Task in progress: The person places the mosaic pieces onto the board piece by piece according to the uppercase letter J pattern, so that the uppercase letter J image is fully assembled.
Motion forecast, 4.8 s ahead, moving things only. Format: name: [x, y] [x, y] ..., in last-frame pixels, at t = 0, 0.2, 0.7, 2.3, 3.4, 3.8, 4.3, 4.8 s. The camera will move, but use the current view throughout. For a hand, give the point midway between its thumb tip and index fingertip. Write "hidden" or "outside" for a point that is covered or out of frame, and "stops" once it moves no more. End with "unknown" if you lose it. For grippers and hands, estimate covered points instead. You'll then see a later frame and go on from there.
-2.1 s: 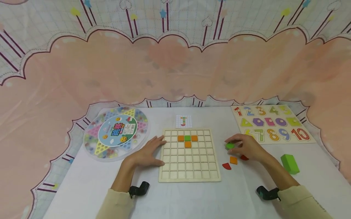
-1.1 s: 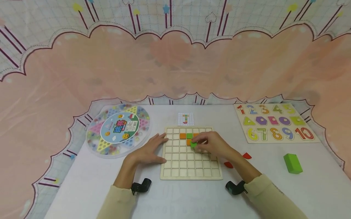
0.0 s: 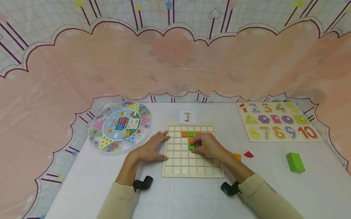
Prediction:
orange square tile: [237, 157] [237, 157] [237, 157] [238, 157] [227, 148] [216, 147] [199, 151] [193, 154]
right hand: [187, 149] [187, 149] [187, 149] [231, 158] [221, 150] [211, 148] [194, 153] [188, 157]

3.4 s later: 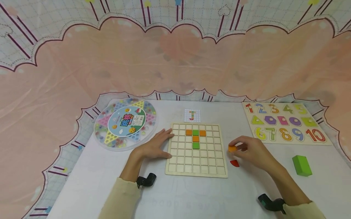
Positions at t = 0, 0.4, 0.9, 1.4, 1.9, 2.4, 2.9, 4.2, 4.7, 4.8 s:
orange square tile: [232, 148] [221, 146] [203, 150] [197, 153] stops
right hand: [226, 150] [215, 148] [198, 152] [192, 155] [191, 155] [191, 155] [191, 156] [247, 155] stops

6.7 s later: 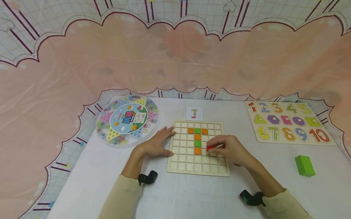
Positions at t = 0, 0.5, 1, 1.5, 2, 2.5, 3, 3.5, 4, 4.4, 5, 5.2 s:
red quarter-circle tile: [211, 148] [200, 154] [197, 159] stops
red quarter-circle tile: [237, 164] [237, 164] [237, 164] [237, 164] [237, 164] [237, 164] [237, 164] [237, 164] [236, 161] [237, 160] [229, 150] [222, 151]
right hand: [204, 149] [194, 157] [191, 161] [192, 161] [192, 160] [203, 155] [229, 157] [231, 161] [230, 163] [232, 161] [224, 154] [216, 154]

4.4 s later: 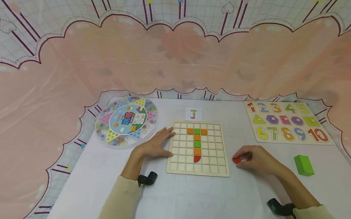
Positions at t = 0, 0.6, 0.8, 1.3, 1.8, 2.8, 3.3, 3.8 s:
red quarter-circle tile: [236, 160] [229, 151] [221, 151] [198, 156] [190, 158] stops
right hand: [231, 162] [223, 155] [215, 154] [194, 158] [185, 161] [186, 160] [186, 159] [198, 154]

